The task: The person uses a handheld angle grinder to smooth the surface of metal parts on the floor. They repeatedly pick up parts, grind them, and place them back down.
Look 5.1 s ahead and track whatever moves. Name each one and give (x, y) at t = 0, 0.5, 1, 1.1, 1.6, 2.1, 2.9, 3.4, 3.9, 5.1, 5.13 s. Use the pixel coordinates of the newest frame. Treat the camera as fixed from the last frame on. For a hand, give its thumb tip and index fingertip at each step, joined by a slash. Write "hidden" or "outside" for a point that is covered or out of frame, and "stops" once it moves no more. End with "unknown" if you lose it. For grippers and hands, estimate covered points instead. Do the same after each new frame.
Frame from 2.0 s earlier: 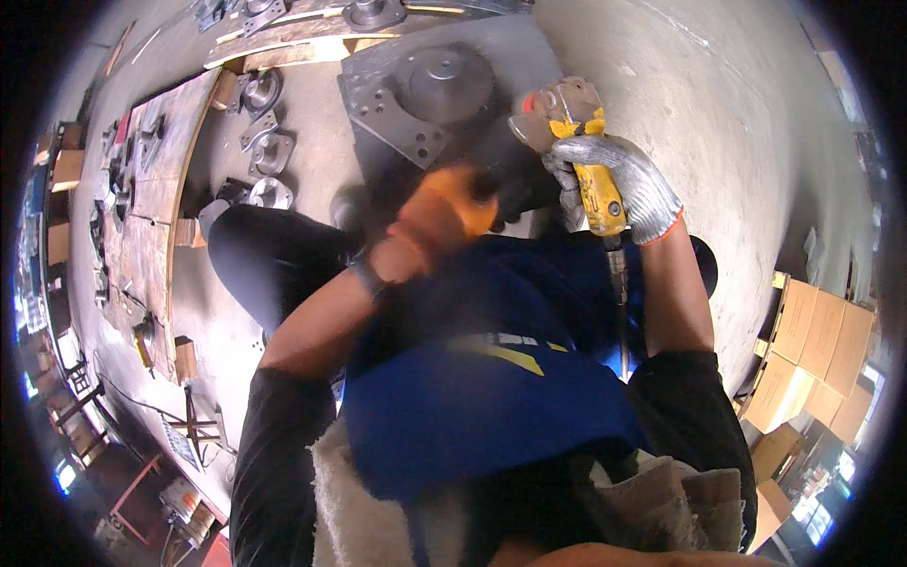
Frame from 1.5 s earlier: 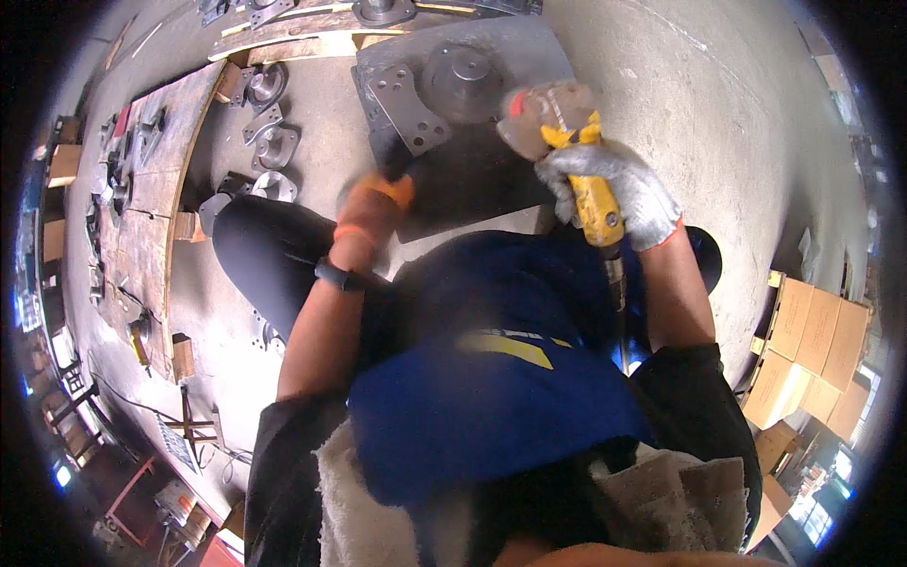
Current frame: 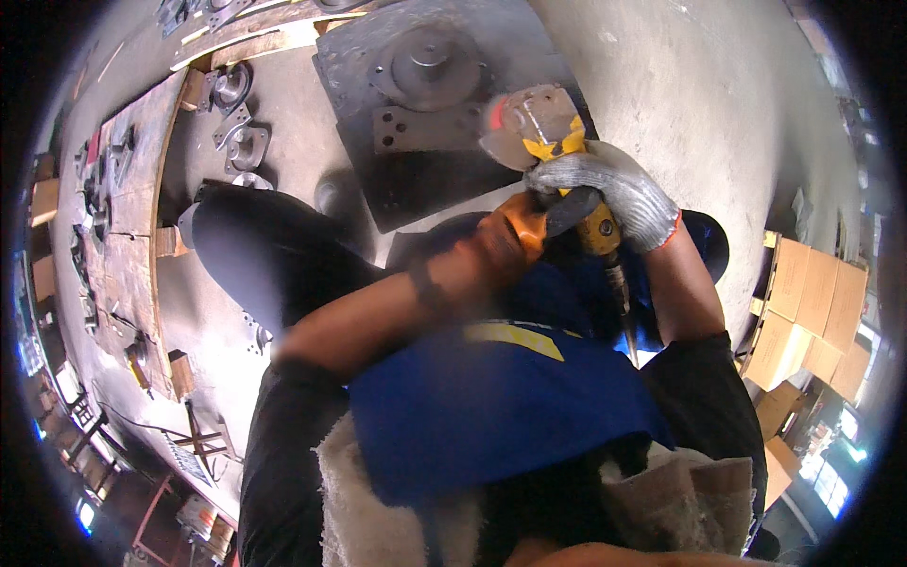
yellow angle grinder: (567, 163) (493, 150) (446, 131) (458, 133) (478, 154) (455, 154) (531, 156) (511, 150) (571, 146) (551, 141) (550, 139)
left hand: (567, 234)/(592, 200) (514, 216)/(522, 187) (486, 188)/(494, 162) (492, 189)/(493, 158) (507, 227)/(515, 197) (500, 230)/(515, 204) (541, 221)/(553, 202) (520, 218)/(529, 205) (559, 203)/(560, 194) (564, 219)/(555, 188) (559, 211)/(551, 185)
right hand: (565, 167)/(543, 166) (461, 146)/(461, 158) (425, 138)/(434, 143) (426, 137)/(433, 150) (446, 175)/(453, 179) (432, 170)/(442, 175) (507, 167)/(505, 169) (485, 159)/(489, 162) (569, 162)/(549, 150) (536, 141)/(524, 143) (530, 143)/(520, 144)

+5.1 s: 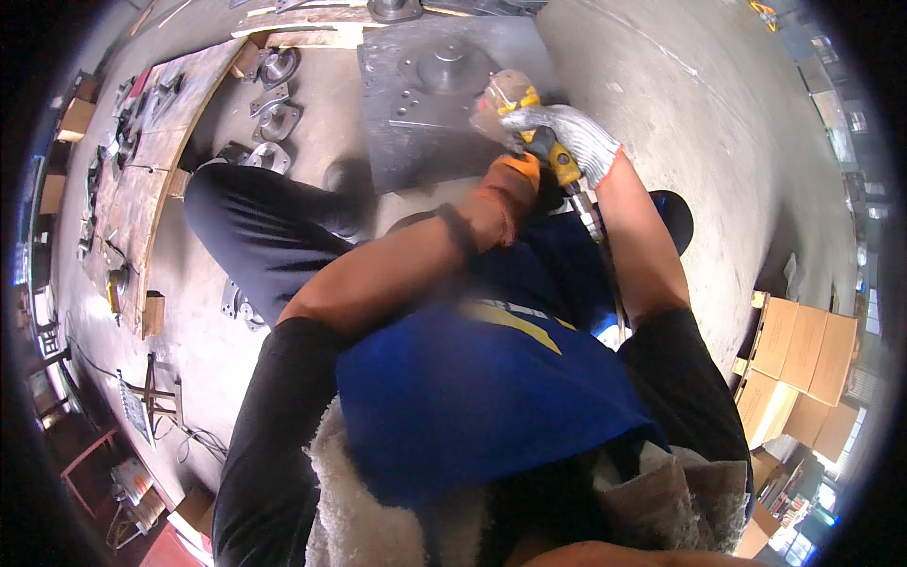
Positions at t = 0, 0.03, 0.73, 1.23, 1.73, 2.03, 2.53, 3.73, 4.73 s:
yellow angle grinder: (533, 128) (532, 127) (514, 125) (531, 75) (495, 58) (516, 60) (601, 81) (525, 118) (508, 122)
round metal hub with drilled plate: (446, 82) (446, 82) (446, 82) (446, 82) (446, 82) (446, 82) (448, 75) (433, 65) (433, 65)
left hand: (541, 205)/(535, 176) (537, 198)/(532, 175) (502, 183)/(499, 175) (521, 147)/(527, 125) (499, 135)/(499, 105) (514, 141)/(511, 109) (478, 126)/(463, 94) (524, 174)/(535, 157) (515, 188)/(524, 163)
right hand: (517, 117)/(509, 126) (511, 118)/(505, 126) (490, 122)/(488, 128) (521, 62)/(508, 69) (474, 41)/(468, 46) (498, 45)/(492, 51) (594, 54)/(580, 61) (507, 106)/(501, 118) (488, 116)/(490, 122)

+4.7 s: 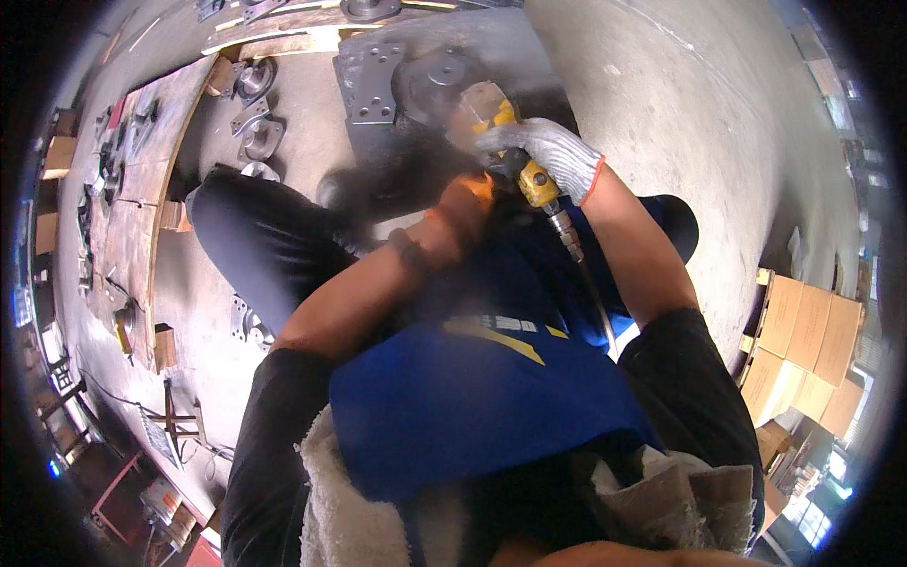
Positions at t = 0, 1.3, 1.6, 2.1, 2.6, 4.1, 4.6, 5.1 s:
yellow angle grinder: (507, 142) (584, 108) (572, 117) (530, 135) (499, 136) (470, 149) (524, 145) (585, 141)
round metal hub with drilled plate: (419, 82) (423, 85) (400, 86) stops
left hand: (518, 212)/(527, 185) (447, 141)/(423, 83) (361, 133)/(350, 101) (480, 200)/(489, 186) (509, 179)/(521, 172) (469, 208)/(479, 196) (512, 198)/(524, 186) (488, 230)/(494, 217)
right hand: (486, 140)/(487, 141) (573, 86)/(565, 96) (557, 96)/(547, 109) (518, 120)/(512, 134) (483, 126)/(479, 143) (434, 145)/(435, 158) (507, 129)/(502, 138) (577, 116)/(565, 116)

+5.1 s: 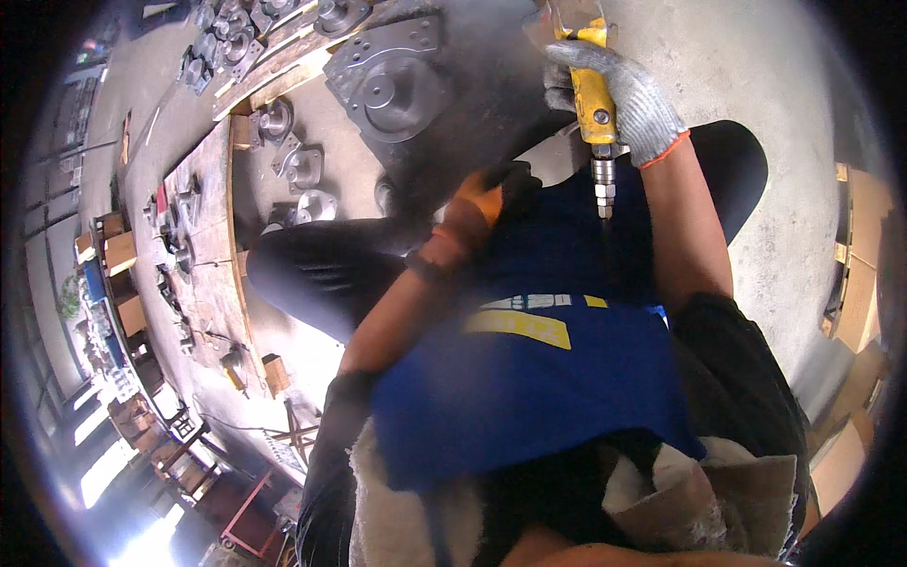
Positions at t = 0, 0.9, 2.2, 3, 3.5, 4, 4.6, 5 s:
yellow angle grinder: (590, 74) (551, 18) (415, 25) (546, 12) (517, 2) (490, 18) stops
round metal hub with drilled plate: (394, 82) (392, 80) (398, 89) (398, 89) (410, 76) (393, 67) (227, 256) (348, 354)
left hand: (527, 197)/(532, 180) (412, 108)/(379, 77) (466, 75)/(457, 60) (501, 70)/(483, 54) (421, 113)/(384, 89) (396, 83)/(368, 80) (204, 271)/(191, 274) (339, 362)/(344, 375)
right hand: (567, 50)/(559, 54) (530, 2)/(524, 14) (384, 34)/(397, 39) (513, 0)/(518, 11) outside (459, 11)/(467, 15) (472, 16)/(482, 13) (465, 18)/(475, 20)

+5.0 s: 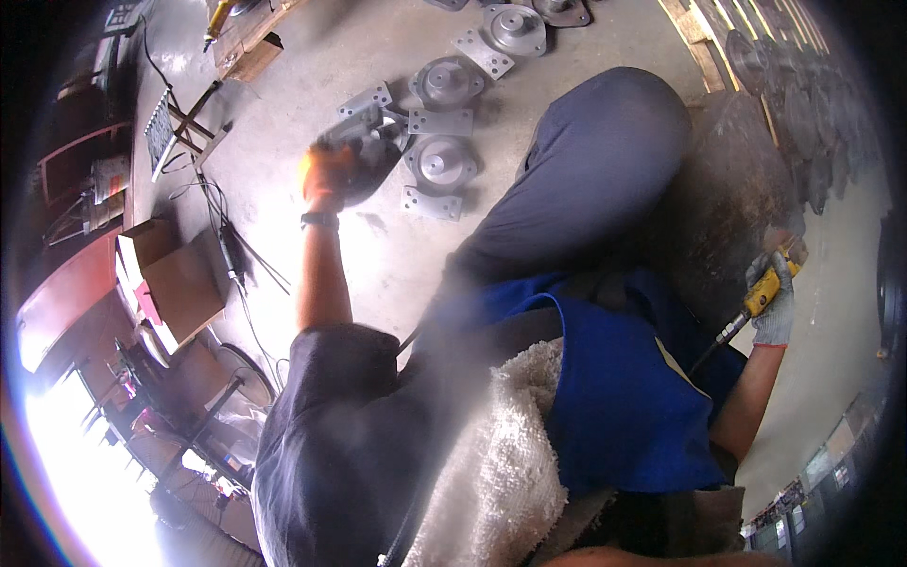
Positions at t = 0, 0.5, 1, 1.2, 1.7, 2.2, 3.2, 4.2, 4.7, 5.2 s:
yellow angle grinder: (772, 278) (770, 279) (773, 279) (772, 275) (771, 292) (769, 302) stops
round metal hub with drilled plate: (366, 146) (372, 218) (376, 225) (376, 225) (369, 229) (366, 224) (367, 231) stops
left hand: (352, 143)/(332, 153) (376, 230)/(363, 230) (457, 272)/(454, 271) (447, 262)/(447, 264) (410, 221)/(383, 225) (413, 218)/(413, 214) (413, 194)/(419, 208) (452, 226)/(449, 216) (450, 225)/(455, 206) (419, 192)/(412, 199)
right hand: (778, 256)/(773, 254) (775, 259)/(774, 259) (773, 253)/(771, 254) (773, 250)/(773, 251) (781, 276)/(780, 262) (780, 284)/(776, 273) (776, 277)/(773, 267) (775, 282)/(771, 272) stops

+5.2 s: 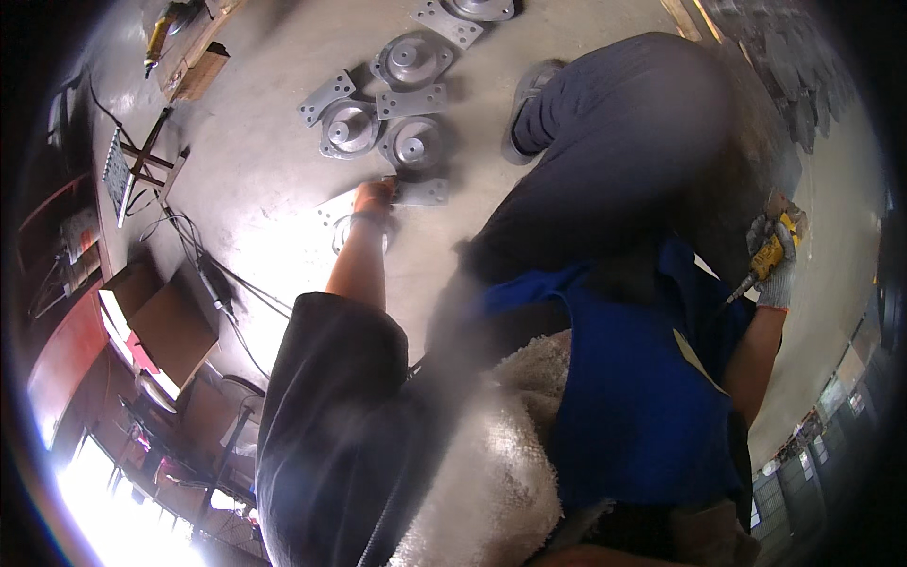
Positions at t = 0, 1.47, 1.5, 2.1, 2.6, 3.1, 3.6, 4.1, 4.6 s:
round metal hub with drilled plate: (417, 159) (389, 184) (382, 187) (353, 179) (353, 169) (344, 135) stops
round metal hub with drilled plate: (412, 72) (412, 72) (412, 72) (412, 72) (412, 72) (421, 65) (404, 63) (358, 83) (362, 83)
left hand: (398, 182)/(390, 190) (374, 189)/(373, 174) (370, 196)/(367, 181) (325, 204)/(327, 200) (330, 171)/(320, 166) (418, 97)/(416, 90) (410, 93)/(406, 83) (316, 113)/(302, 107) (326, 109)/(326, 112)

